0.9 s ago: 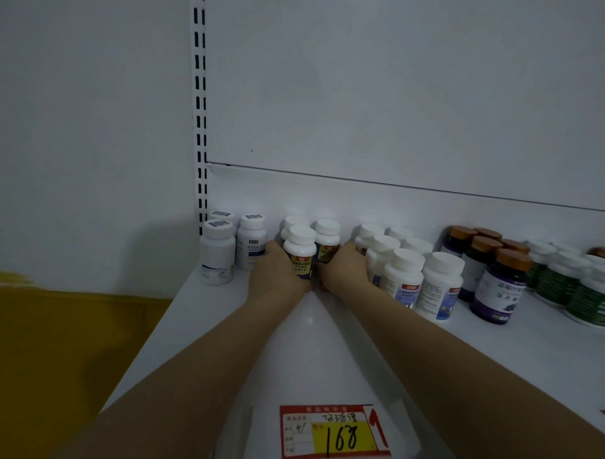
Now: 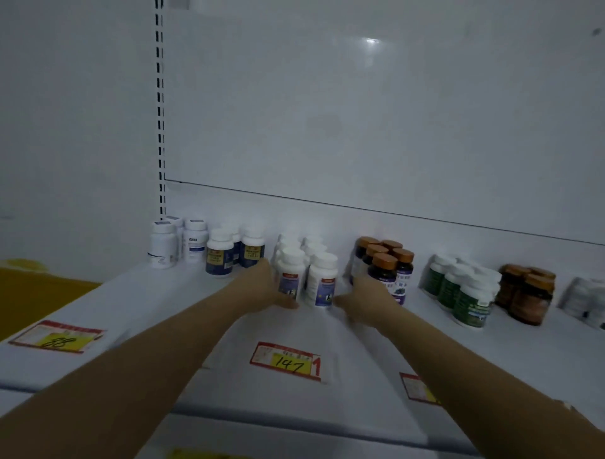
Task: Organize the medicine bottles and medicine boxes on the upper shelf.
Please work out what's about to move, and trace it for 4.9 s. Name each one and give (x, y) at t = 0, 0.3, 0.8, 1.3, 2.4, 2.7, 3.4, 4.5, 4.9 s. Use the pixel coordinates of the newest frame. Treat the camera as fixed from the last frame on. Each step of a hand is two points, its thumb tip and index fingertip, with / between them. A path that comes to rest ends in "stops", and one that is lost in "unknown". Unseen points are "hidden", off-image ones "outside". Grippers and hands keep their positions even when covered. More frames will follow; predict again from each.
white bottles with blue and red labels: (305, 273) (305, 272) (301, 269) (302, 269) (289, 269) stops
left hand: (299, 307)/(276, 270) (297, 297)/(277, 265) (292, 300)/(283, 277) (286, 304)/(280, 279) (389, 320)/(374, 291) (386, 319)/(373, 291) (418, 323)/(373, 262) (485, 330)/(451, 298) (482, 330)/(443, 295)
right hand: (335, 295)/(347, 292) (313, 294)/(323, 296) (298, 295)/(312, 290) (304, 298)/(321, 290) (402, 298)/(404, 289) (401, 296)/(400, 290) (429, 307)/(429, 298) (491, 308)/(484, 305) (491, 315)/(489, 309)

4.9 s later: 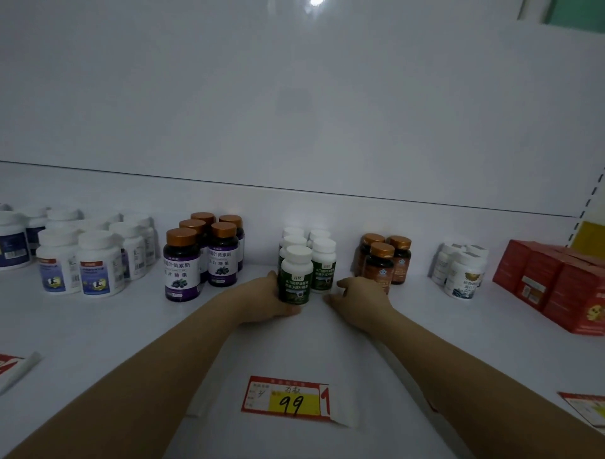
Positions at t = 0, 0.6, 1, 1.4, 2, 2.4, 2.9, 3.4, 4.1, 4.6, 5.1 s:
red medicine boxes: (555, 284) (555, 284) (555, 284) (555, 284) (555, 284) (555, 284) (555, 284) (555, 284) (555, 284) (552, 285) (542, 284)
left hand: (302, 308)/(282, 272) (402, 280)/(376, 243) (395, 292)/(369, 273) (393, 290)/(368, 275) (422, 313)/(384, 279) (489, 302)/(436, 271) (477, 298)/(446, 280) (479, 298)/(452, 277) outside/(553, 239) outside/(588, 299) (604, 336)/(566, 294)
right hand: (324, 291)/(335, 284) (429, 301)/(432, 293) (415, 277)/(409, 275) (416, 281)/(409, 276) (496, 315)/(482, 300) (487, 296)/(488, 279) (485, 292)/(469, 279) (482, 293)/(471, 275) outside (595, 300)/(580, 275) (583, 301)/(567, 283)

